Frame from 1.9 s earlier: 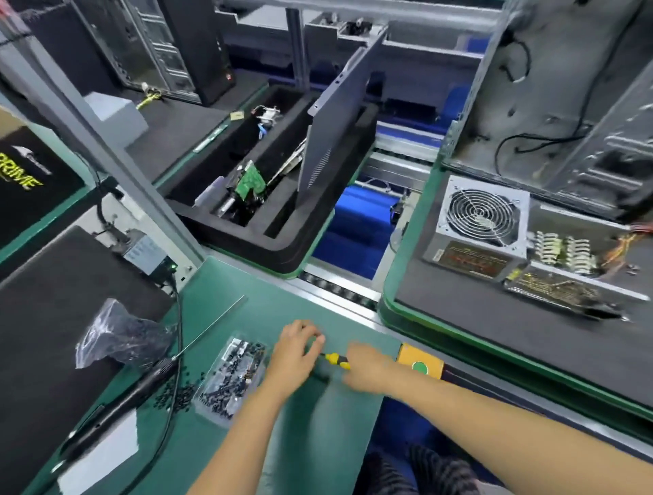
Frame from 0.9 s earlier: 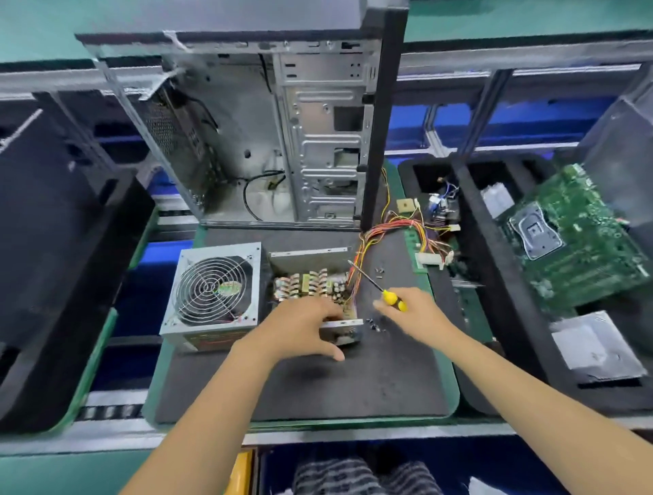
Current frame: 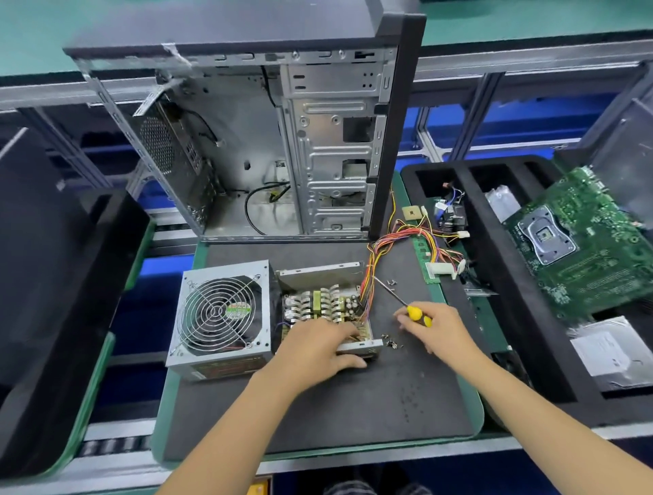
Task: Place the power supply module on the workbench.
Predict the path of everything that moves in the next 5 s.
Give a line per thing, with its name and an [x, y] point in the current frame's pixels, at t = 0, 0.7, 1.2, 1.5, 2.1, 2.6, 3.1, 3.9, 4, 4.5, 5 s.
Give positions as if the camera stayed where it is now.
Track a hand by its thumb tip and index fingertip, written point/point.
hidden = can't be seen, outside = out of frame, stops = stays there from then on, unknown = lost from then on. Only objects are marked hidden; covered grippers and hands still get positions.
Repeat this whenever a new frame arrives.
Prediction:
yellow and black screwdriver: [414, 313] [420, 317] [408, 297] [382, 289] [387, 286] [388, 285] [388, 289] [341, 307] [337, 310] [342, 296] [341, 300]
left hand: [369, 356]/[359, 327] [321, 321]/[335, 276] [325, 314]/[337, 276] [330, 313]/[338, 273] [341, 317]/[331, 275] [332, 323]/[329, 288] [331, 324]/[339, 285] [286, 311]/[274, 259] [281, 305]/[269, 257] [268, 309]/[266, 264] [294, 266]/[303, 262]
right hand: [401, 318]/[396, 321] [403, 327]/[405, 331] [385, 305]/[385, 301] [362, 296]/[374, 297] [365, 289]/[372, 295] [365, 290]/[372, 291] [367, 291]/[372, 293] [323, 322]/[323, 291] [321, 331]/[315, 284] [335, 323]/[322, 277] [333, 326]/[321, 280]

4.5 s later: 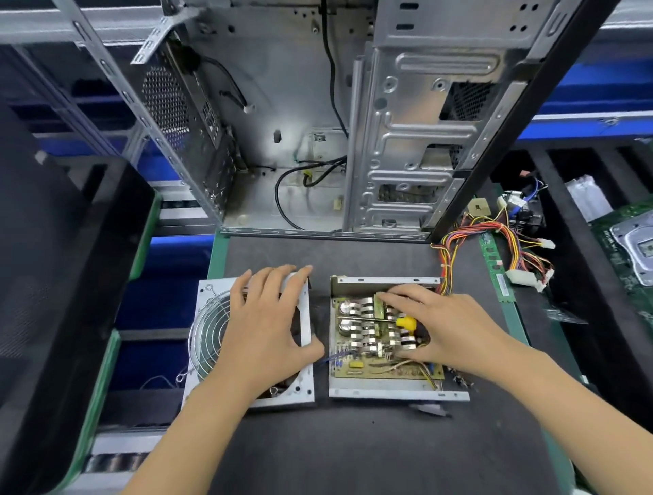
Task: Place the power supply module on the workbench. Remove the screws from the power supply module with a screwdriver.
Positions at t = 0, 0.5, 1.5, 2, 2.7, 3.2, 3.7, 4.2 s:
left hand: [314, 340]/[307, 274] [347, 283]/[355, 275] [339, 281]/[337, 286] [338, 282]/[350, 274] [338, 282]/[348, 273] [338, 278]/[349, 276] stops
right hand: [395, 356]/[377, 293] [392, 359]/[374, 296] [389, 369]/[378, 304] [403, 368]/[376, 308] [386, 359]/[366, 314] [390, 353]/[368, 305] stops

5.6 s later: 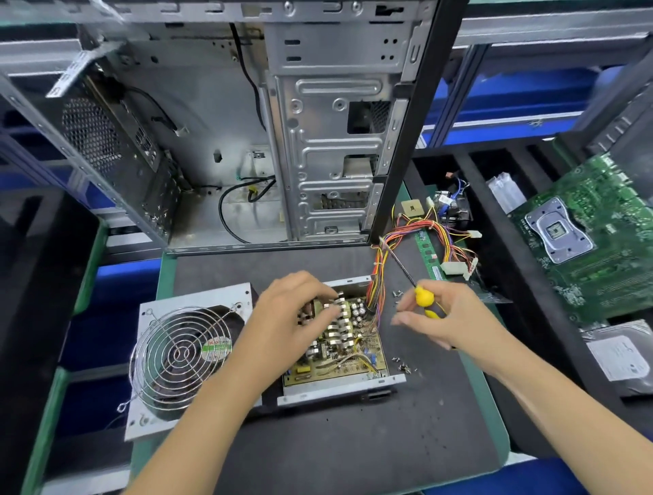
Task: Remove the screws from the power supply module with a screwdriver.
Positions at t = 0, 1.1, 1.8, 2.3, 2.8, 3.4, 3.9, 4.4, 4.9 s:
yellow and black screwdriver: [423, 297] [353, 289] [346, 279] [346, 287] [355, 287] [316, 352] [309, 352] stops
small silver screw: hidden [268, 280] [260, 276] [264, 280] [262, 295] [273, 378] stops
left hand: [341, 308]/[338, 301] [265, 286]/[266, 274] [254, 277]/[258, 268] [263, 281]/[266, 274] [277, 321]/[277, 281] [292, 321]/[295, 274] [304, 324]/[304, 279] stops
right hand: [394, 317]/[400, 313] [351, 303]/[333, 282] [341, 296]/[342, 285] [343, 307]/[337, 291] [355, 307]/[352, 290] [307, 353]/[309, 343] [299, 356]/[295, 346] [303, 353]/[299, 345] [293, 352]/[294, 336]

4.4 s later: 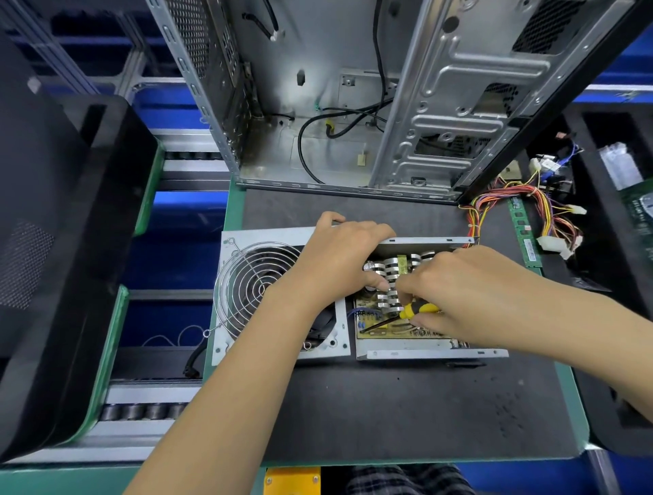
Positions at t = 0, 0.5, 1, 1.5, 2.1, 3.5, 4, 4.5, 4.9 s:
yellow and black screwdriver: [409, 311] [404, 309] [397, 308] [395, 304] [388, 313] hidden hidden hidden [385, 289]
open power supply tray with circuit board: [420, 299] [420, 299] [420, 300] [419, 303] [421, 303] [424, 313] stops
left hand: [387, 280]/[394, 230] [383, 277]/[393, 234] [369, 267]/[391, 237] [377, 272]/[393, 240] [381, 273]/[393, 235] [389, 326]/[398, 267] [393, 313]/[408, 290] [388, 327]/[402, 292] [387, 322]/[411, 301]
right hand: [400, 310]/[395, 301] [390, 307]/[387, 291] [395, 296]/[372, 280] [395, 306]/[382, 288] [378, 298]/[399, 287] unknown

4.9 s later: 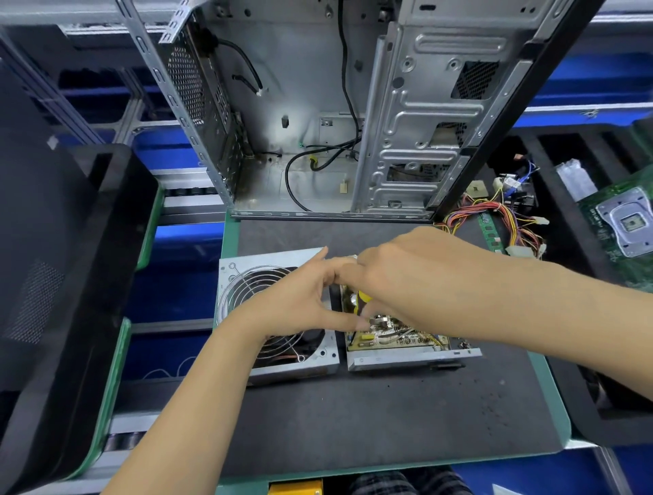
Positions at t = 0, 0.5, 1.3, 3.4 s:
left hand: [368, 328]/[383, 305] [364, 323]/[377, 290] [378, 335]/[388, 307] [362, 331]/[373, 323]
right hand: [362, 290]/[352, 293] [377, 287]/[342, 281] [341, 299]/[368, 277] unknown

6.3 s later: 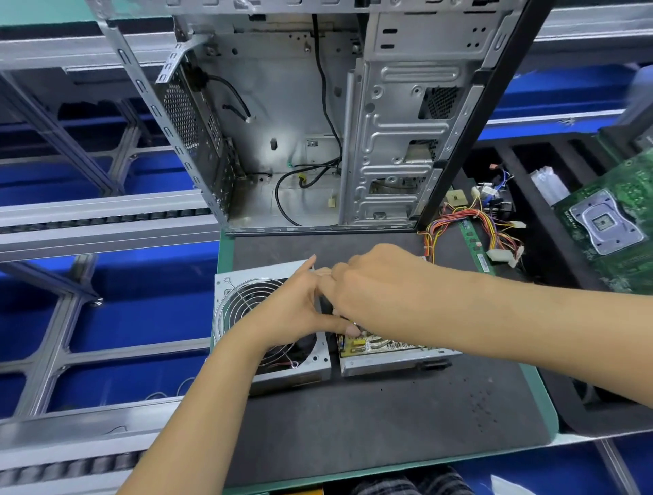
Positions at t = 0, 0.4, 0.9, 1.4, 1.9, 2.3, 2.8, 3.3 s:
yellow and black screwdriver: hidden hidden [467, 278] [467, 319] [454, 311] [449, 329] [460, 260] [459, 245]
left hand: [352, 333]/[349, 327] [374, 333]/[377, 324] [466, 267]/[455, 244] [421, 272]/[427, 269] [408, 275]/[417, 272] [410, 277]/[418, 272] [431, 271]/[441, 281] [437, 273]/[447, 272]

